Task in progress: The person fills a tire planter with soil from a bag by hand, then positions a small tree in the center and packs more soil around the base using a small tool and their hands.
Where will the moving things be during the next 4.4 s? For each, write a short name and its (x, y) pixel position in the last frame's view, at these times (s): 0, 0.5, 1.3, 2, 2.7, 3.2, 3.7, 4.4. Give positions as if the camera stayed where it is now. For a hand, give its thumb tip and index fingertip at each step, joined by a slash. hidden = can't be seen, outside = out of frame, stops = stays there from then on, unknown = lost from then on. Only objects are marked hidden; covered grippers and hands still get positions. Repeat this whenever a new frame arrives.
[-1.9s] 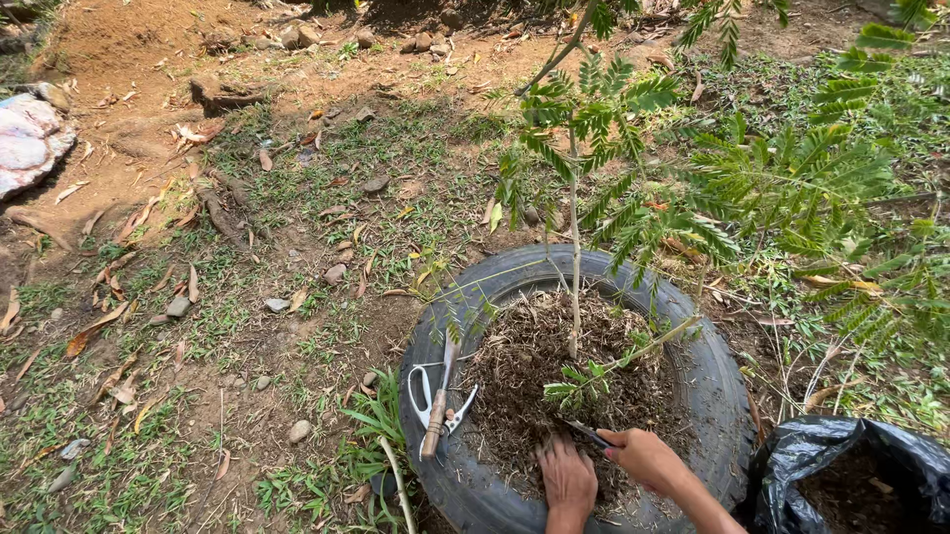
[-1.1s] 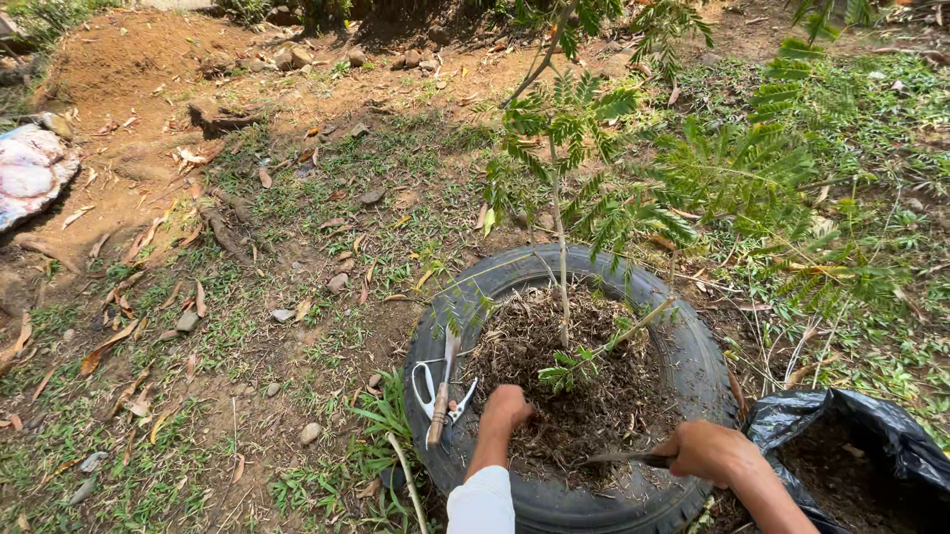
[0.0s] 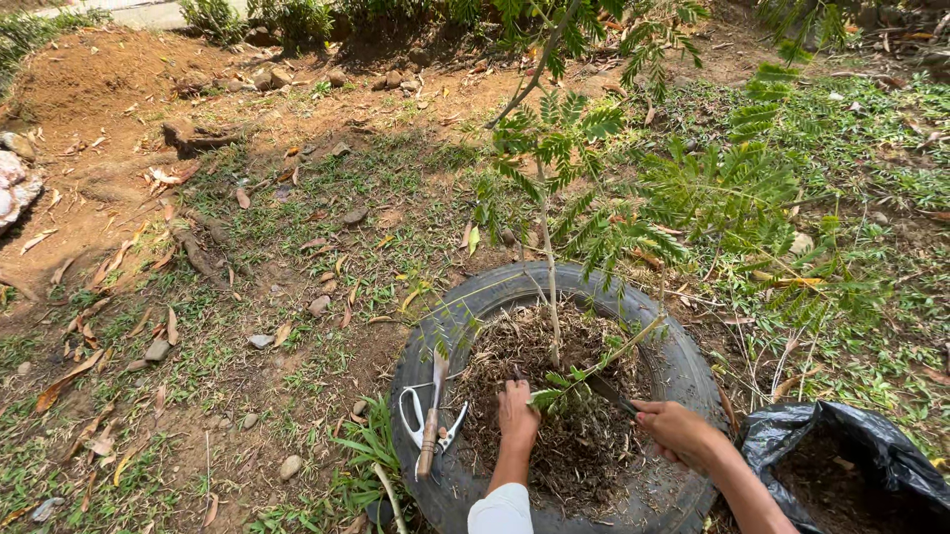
dark metal hand trowel: (622, 402) (641, 382) (618, 365) (626, 354) hidden hidden (616, 373) (669, 370)
left hand: (535, 407)/(525, 381) (557, 407)/(514, 355) (529, 386)/(502, 345) (529, 345)/(543, 332) (530, 350)/(526, 359) (520, 335)/(520, 329) (535, 385)/(518, 365) (595, 418)/(577, 403)
right hand: (643, 417)/(636, 404) (648, 403)/(651, 382) (629, 374)/(622, 361) (634, 363)/(629, 351) (629, 376)/(629, 374) (595, 368)/(603, 374) (636, 384)/(629, 374) (693, 391)/(689, 368)

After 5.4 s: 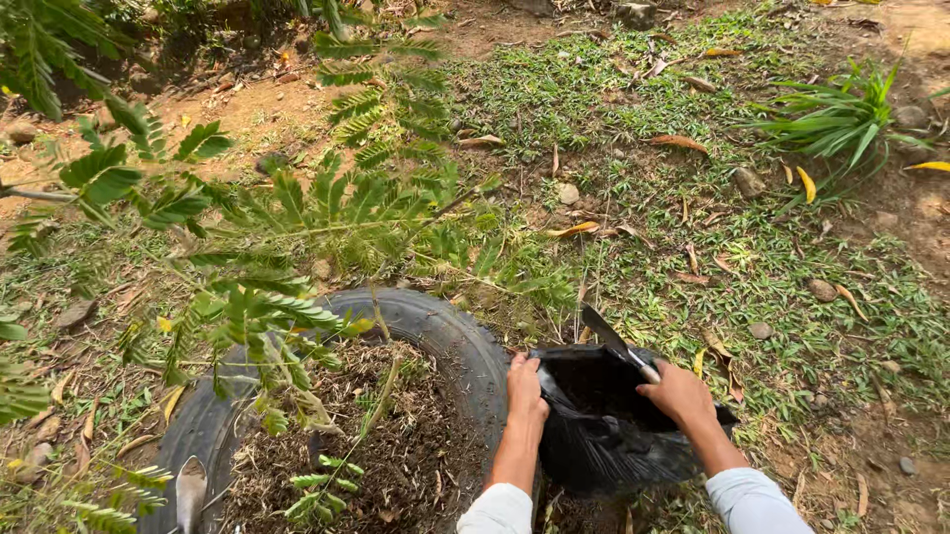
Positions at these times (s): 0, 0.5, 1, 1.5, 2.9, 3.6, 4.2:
dark metal hand trowel: (623, 350) (656, 364) (693, 383) (652, 413) (432, 416) (435, 449) (428, 430)
black plastic bag of soil: (617, 420) (632, 419) (636, 412) (626, 400) stops
left hand: (537, 357)/(538, 348) (592, 400)/(596, 391) (598, 403)/(573, 364) (642, 412)/(599, 359) (390, 412)/(398, 403) (334, 525)/(325, 507) (355, 494)/(309, 466)
right hand: (640, 390)/(660, 359) (704, 374)/(689, 356) (718, 387)/(713, 376) (658, 424)/(654, 410) (450, 430)/(440, 411) (459, 446)/(462, 439) (444, 441)/(437, 415)

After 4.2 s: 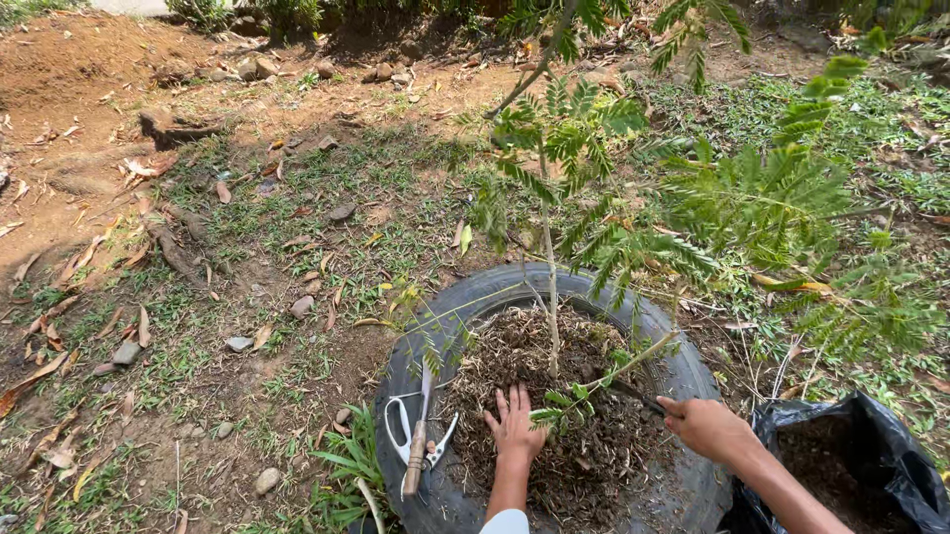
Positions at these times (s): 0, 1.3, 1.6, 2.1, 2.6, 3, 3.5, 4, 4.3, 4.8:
dark metal hand trowel: (647, 402) (663, 445) (586, 480) (550, 459) (567, 463) (565, 460) (572, 434) (572, 436) (580, 436) (579, 444)
left hand: (551, 424)/(518, 384) (560, 420)/(563, 414) (486, 404)/(491, 406) (490, 381)/(503, 375) (500, 383)/(509, 375) (494, 378)/(507, 373) (518, 376)/(531, 366) stops
right hand: (665, 417)/(657, 395) (692, 469)/(693, 450) (634, 528)/(617, 484) (586, 520)/(578, 469) (606, 528)/(597, 476) (605, 528)/(595, 472) (604, 510)/(599, 455) (603, 509)/(595, 455) (610, 504)/(607, 451) (602, 502)/(599, 455)

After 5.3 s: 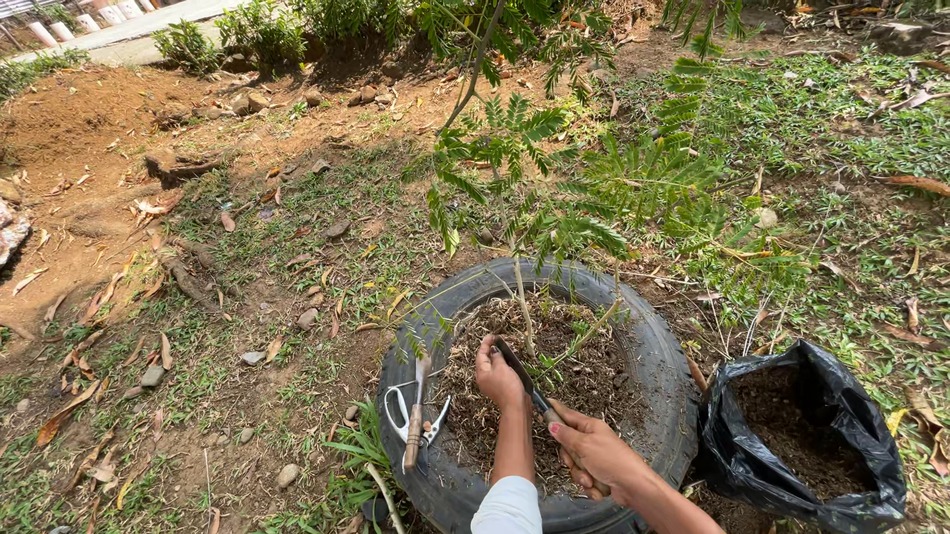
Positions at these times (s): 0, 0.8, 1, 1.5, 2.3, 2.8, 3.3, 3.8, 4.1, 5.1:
dark metal hand trowel: (537, 398) (544, 408) (538, 408) (569, 375) (670, 382) (662, 398) (617, 414) (571, 416) (564, 416) (568, 405)
left hand: (496, 350)/(495, 334) (485, 360)/(483, 347) (485, 358)/(485, 347) (499, 344)/(488, 325) (635, 404)/(635, 391) (618, 392)/(615, 374) (559, 421)/(559, 412) (500, 366)/(491, 346) (509, 368)/(506, 355) (489, 364)/(492, 362)
right hand: (554, 425)/(549, 400) (567, 441)/(563, 403) (564, 447)/(559, 408) (592, 405)/(590, 375) (689, 402)/(685, 389) (684, 407)/(680, 401) (653, 425)/(648, 414) (600, 427)/(596, 417) (591, 425)/(587, 416) (599, 440)/(593, 402)

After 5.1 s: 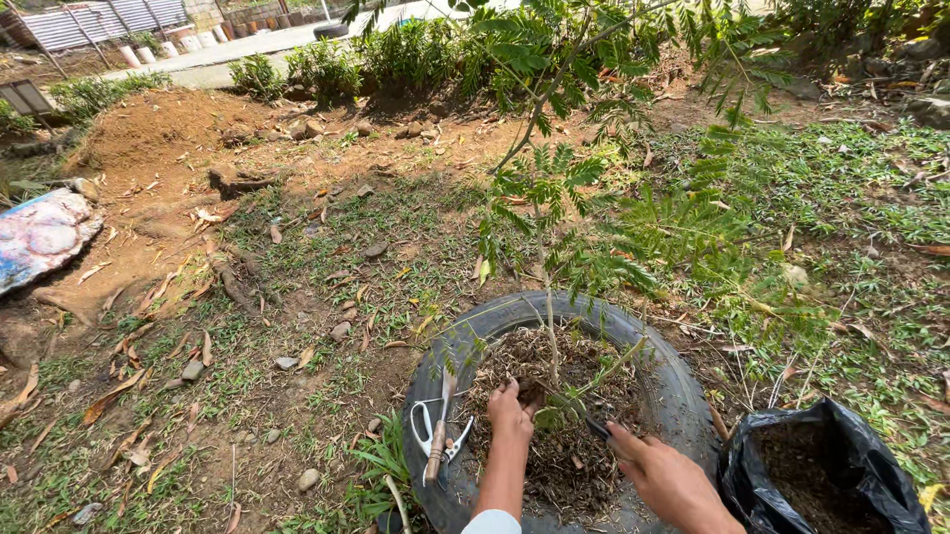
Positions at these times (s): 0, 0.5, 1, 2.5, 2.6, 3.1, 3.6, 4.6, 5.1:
dark metal hand trowel: (592, 424) (574, 420) (564, 406) (570, 407) (567, 404) (594, 404) (708, 414) (826, 523) (822, 525)
left hand: (516, 384)/(518, 382) (519, 384)/(530, 379) (525, 377)/(539, 374) (533, 367)/(538, 353) (541, 365)/(541, 344) (532, 378)/(531, 363) (530, 426)/(521, 401) (822, 497)/(811, 446) (823, 495)/(795, 431)
right hand: (621, 461)/(616, 424) (614, 472)/(604, 436) (612, 483)/(590, 428) (582, 441)/(576, 426) (582, 442)/(582, 421) (616, 438)/(617, 410) (754, 444)/(744, 432) outside/(837, 527) outside/(822, 527)

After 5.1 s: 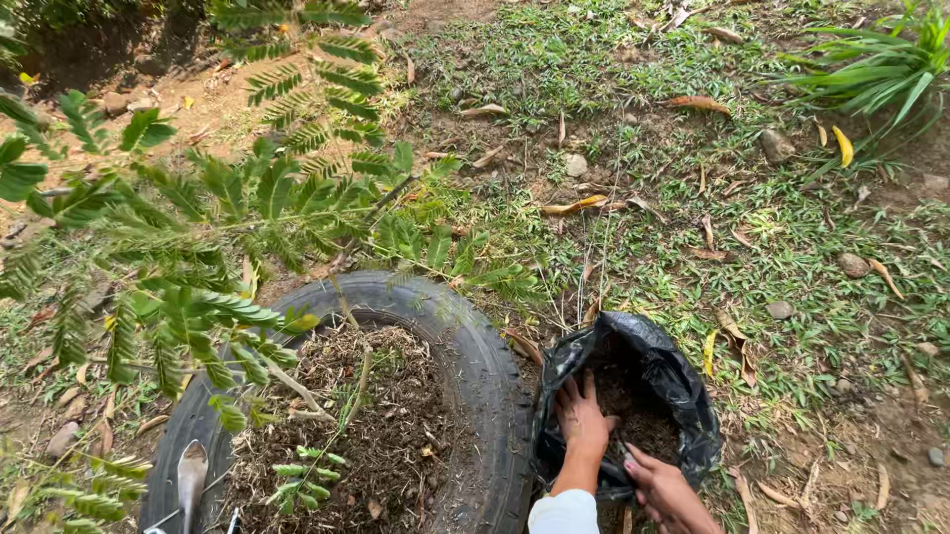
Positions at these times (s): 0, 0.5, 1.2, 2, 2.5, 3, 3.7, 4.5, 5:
dark metal hand trowel: (625, 449) (644, 430) (407, 410) (700, 450) (648, 450) (634, 437) (414, 509) (298, 527) (327, 510)
left hand: (619, 420)/(584, 365) (621, 380)/(593, 350) (381, 416)/(362, 428) (626, 425)/(599, 387) (651, 424)/(628, 372) (628, 393)/(612, 372) (401, 464)/(377, 461) (260, 445)/(267, 435) (263, 492)/(261, 476)
right hand: (631, 466)/(626, 448) (653, 459)/(659, 423) (439, 451)/(427, 409) (721, 490)/(722, 466) (651, 465)/(658, 444) (641, 464)/(646, 440) outside/(441, 500) outside/(314, 519) outside/(348, 502)

